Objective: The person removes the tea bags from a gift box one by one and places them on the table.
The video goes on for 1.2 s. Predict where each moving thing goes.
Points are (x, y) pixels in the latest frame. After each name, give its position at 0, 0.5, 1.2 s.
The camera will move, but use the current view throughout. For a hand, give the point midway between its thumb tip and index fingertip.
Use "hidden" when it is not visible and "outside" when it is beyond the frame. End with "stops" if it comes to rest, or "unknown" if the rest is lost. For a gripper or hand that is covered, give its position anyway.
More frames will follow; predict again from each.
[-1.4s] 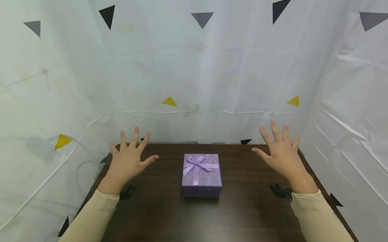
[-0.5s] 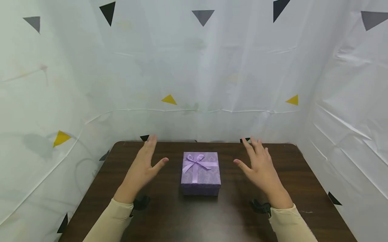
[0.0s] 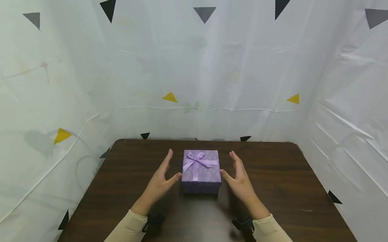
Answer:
left hand: (179, 160) (186, 165) (188, 170)
right hand: (226, 158) (223, 167) (217, 171)

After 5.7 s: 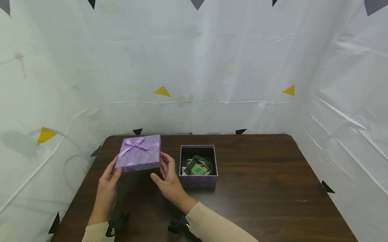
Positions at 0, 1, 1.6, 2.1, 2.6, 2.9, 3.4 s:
purple gift box lid with bow: (139, 153) (143, 161) stops
left hand: (125, 159) (132, 167) (131, 166) (130, 166) (128, 165) (125, 165) (121, 162)
right hand: (160, 162) (162, 171) (162, 172) stops

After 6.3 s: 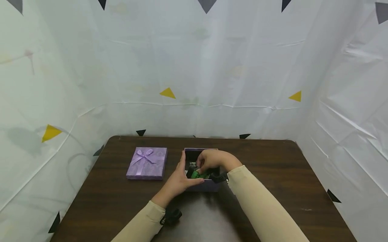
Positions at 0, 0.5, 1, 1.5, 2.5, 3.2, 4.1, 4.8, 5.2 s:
green tea bag packet: (198, 173) (199, 169) (204, 164) (219, 145) (235, 155) stops
right hand: (201, 169) (200, 160) (207, 152) (224, 144) (239, 153) (236, 157) (237, 155) (237, 148) (220, 148)

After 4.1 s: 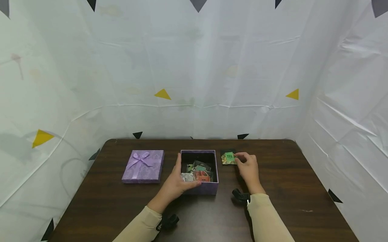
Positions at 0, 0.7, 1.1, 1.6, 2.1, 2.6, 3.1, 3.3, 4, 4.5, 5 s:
orange tea bag packet: (203, 176) (203, 176) (203, 176) (203, 176) (203, 176) (203, 176) (199, 177) (199, 177) (200, 174) (199, 171) (204, 158)
right hand: (235, 155) (234, 149) (217, 149) (197, 159) (198, 167) (200, 172) (202, 175) (202, 174) (201, 166) (201, 159) (209, 154)

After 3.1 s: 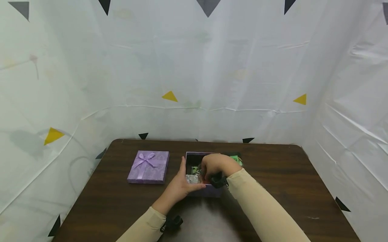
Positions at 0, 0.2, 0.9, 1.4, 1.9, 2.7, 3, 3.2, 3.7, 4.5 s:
orange tea bag packet: (204, 179) (204, 179) (205, 176) (204, 173) (210, 160) (237, 153) (247, 150) (251, 150) (259, 159) (257, 161)
right hand: (207, 177) (207, 176) (206, 169) (206, 162) (214, 156) (244, 150) (253, 150) (257, 151) (262, 156) (259, 161)

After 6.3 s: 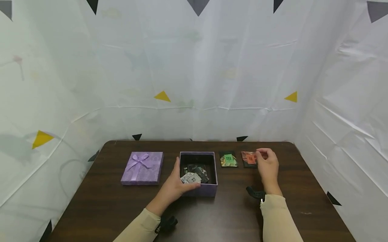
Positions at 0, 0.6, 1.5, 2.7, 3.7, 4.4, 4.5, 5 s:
white tea bag packet: (191, 178) (191, 178) (191, 178) (191, 178) (191, 177) (195, 171) (195, 170) (196, 160)
right hand: (255, 150) (232, 148) (200, 152) (197, 165) (197, 168) (198, 161) (198, 160) (202, 156)

